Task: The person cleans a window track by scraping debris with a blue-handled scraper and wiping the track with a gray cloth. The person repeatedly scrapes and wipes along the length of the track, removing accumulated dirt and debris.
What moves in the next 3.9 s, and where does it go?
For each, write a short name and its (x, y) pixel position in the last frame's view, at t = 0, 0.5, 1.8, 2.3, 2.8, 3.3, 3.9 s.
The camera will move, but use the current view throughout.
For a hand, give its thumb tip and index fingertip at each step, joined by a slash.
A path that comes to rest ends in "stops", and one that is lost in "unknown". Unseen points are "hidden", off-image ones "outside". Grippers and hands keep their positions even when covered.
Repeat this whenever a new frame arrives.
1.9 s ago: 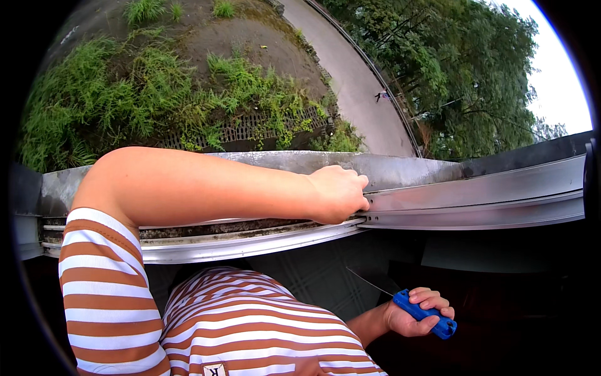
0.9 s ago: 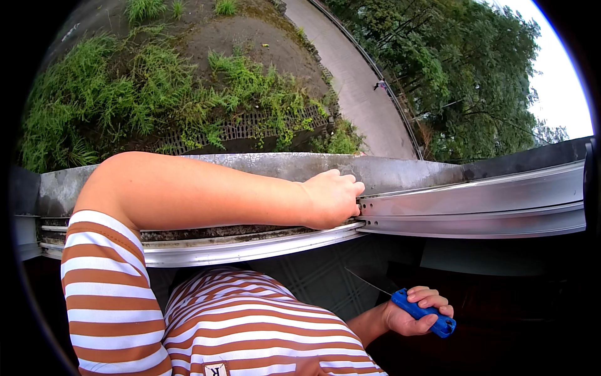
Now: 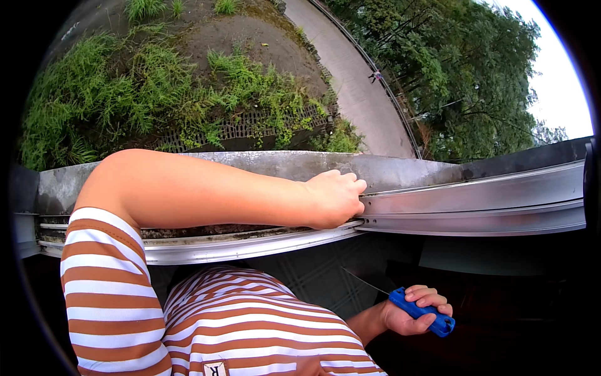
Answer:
left hand: (345, 214)/(349, 212) (345, 216)/(346, 211) (354, 211)/(352, 209) (341, 207)/(348, 208) (346, 221)/(342, 212) (334, 220)/(339, 210) (314, 220)/(321, 215)
right hand: (434, 317)/(443, 303) (434, 315)/(441, 301) (429, 313)/(438, 300) (430, 312)/(438, 298) (429, 311)/(437, 298) (423, 312)/(432, 300) (432, 342)/(440, 318)

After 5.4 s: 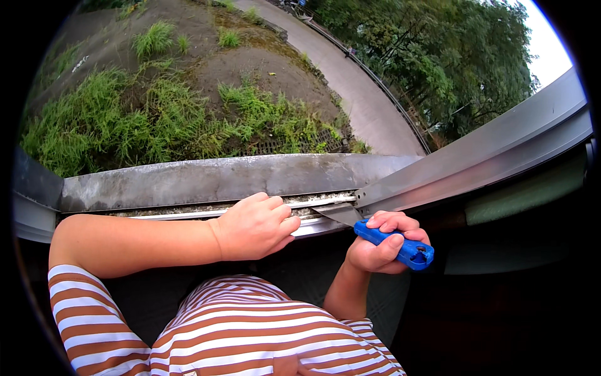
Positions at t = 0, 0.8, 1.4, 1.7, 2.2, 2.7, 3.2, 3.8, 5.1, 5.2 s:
blue-handled scraper: (366, 229) (363, 241) (356, 233) (358, 226) (353, 228) (329, 236) (306, 236) (272, 240) (162, 249) (161, 249)
left hand: (287, 239)/(289, 226) (292, 242)/(287, 229) (293, 240)/(289, 229) (293, 239)/(289, 228) (214, 236)/(219, 220) (116, 218)/(114, 209) (116, 219)/(117, 211) (120, 220)/(117, 211) (76, 229)/(76, 222) (76, 230)/(76, 223)
right hand: (396, 234)/(411, 229) (399, 261)/(417, 249) (388, 245)/(409, 239) (392, 226)/(410, 223) (382, 226)/(405, 229) (359, 252)/(388, 245) (337, 248)/(367, 242) (299, 251)/(335, 245) (164, 262)/(194, 262) (161, 267)/(193, 266)

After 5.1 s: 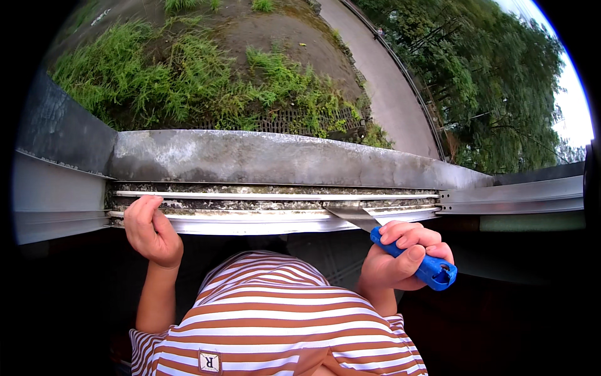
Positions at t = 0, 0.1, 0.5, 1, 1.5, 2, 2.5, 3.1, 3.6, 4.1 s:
blue-handled scraper: (381, 237) (381, 237) (371, 237) (401, 227) (390, 227) (342, 238) (350, 176) (340, 146) (336, 143) (336, 137)
left hand: (152, 205)/(156, 197) (152, 207)/(157, 198) (154, 210)/(161, 202) (155, 209)/(163, 201) (158, 209)/(166, 202) (161, 211)/(168, 204) (162, 212)/(170, 204) (162, 214)/(170, 206) (164, 214)/(172, 207) (167, 213)/(173, 205)
right hand: (418, 249)/(430, 245) (418, 253)/(431, 248) (413, 261)/(429, 251) (453, 223)/(462, 222) (437, 232)/(450, 230) (370, 261)/(401, 252) (372, 126)/(396, 130) (349, 89)/(360, 98) (332, 90)/(345, 96) (329, 88)/(340, 93)

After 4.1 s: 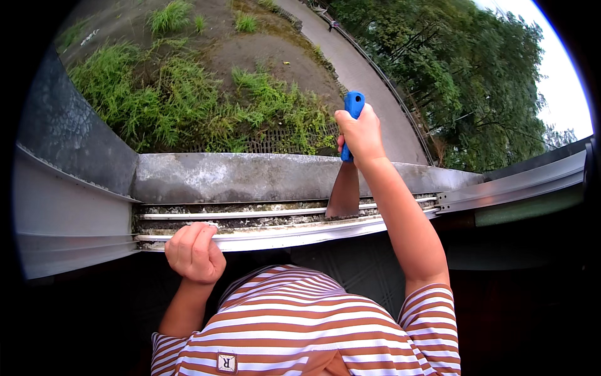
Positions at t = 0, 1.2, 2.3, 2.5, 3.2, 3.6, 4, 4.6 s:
blue-handled scraper: (347, 155) (466, 157) (460, 220) (458, 220) (458, 208) (454, 188) (445, 176) (431, 168)
left hand: (202, 234)/(210, 227) (187, 238)/(193, 223) (170, 234)/(173, 222) (169, 235)/(171, 223) (159, 238)/(160, 225) (160, 239)/(160, 227) stops
right hand: (339, 112)/(348, 116) (494, 130)/(495, 138) (485, 225)/(485, 222) (483, 226)/(483, 223) (476, 204)/(480, 206) (469, 167)/(472, 171) (455, 145)/(458, 152) (435, 136)/(437, 141)

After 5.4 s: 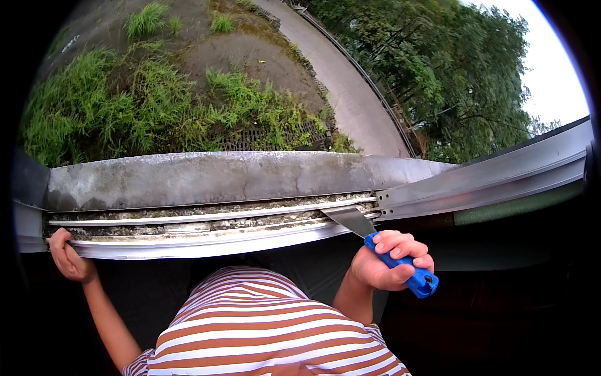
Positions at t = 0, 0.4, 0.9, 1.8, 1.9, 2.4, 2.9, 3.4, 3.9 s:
blue-handled scraper: (375, 243) (376, 227) (358, 166) (341, 151) (341, 150) (384, 45) (408, 139) (357, 233) (336, 209)
right hand: (409, 273)/(419, 256) (419, 229)/(425, 226) (373, 113)/(384, 123) (334, 104)/(346, 110) (334, 103)/(346, 110) (400, 12)/(412, 26) (464, 109)/(460, 122) (409, 229)/(417, 230) (372, 183)/(392, 186)

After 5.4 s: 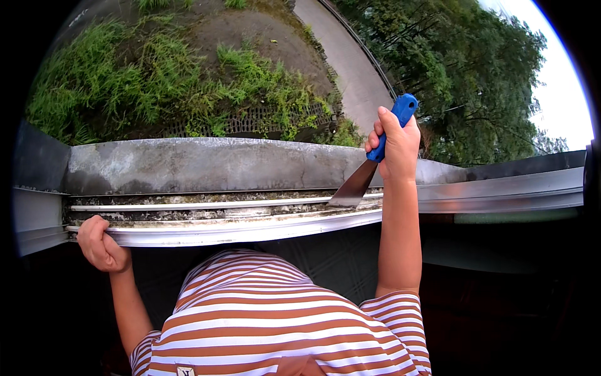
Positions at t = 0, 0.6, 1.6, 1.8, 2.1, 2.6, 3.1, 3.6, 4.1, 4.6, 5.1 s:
blue-handled scraper: (376, 154) (364, 237) (349, 158) (341, 152) (339, 148) (351, 157) (321, 233) (313, 159) (306, 146) (330, 113) (365, 57)
right hand: (382, 108)/(389, 119) (386, 261)/(405, 244) (357, 109)/(367, 117) (342, 103)/(352, 110) (332, 101)/(340, 107) (365, 106)/(373, 115) (358, 224)/(380, 226) (324, 101)/(338, 110) (300, 95)/(311, 101) (324, 65)/(332, 73) (388, 37)/(396, 47)

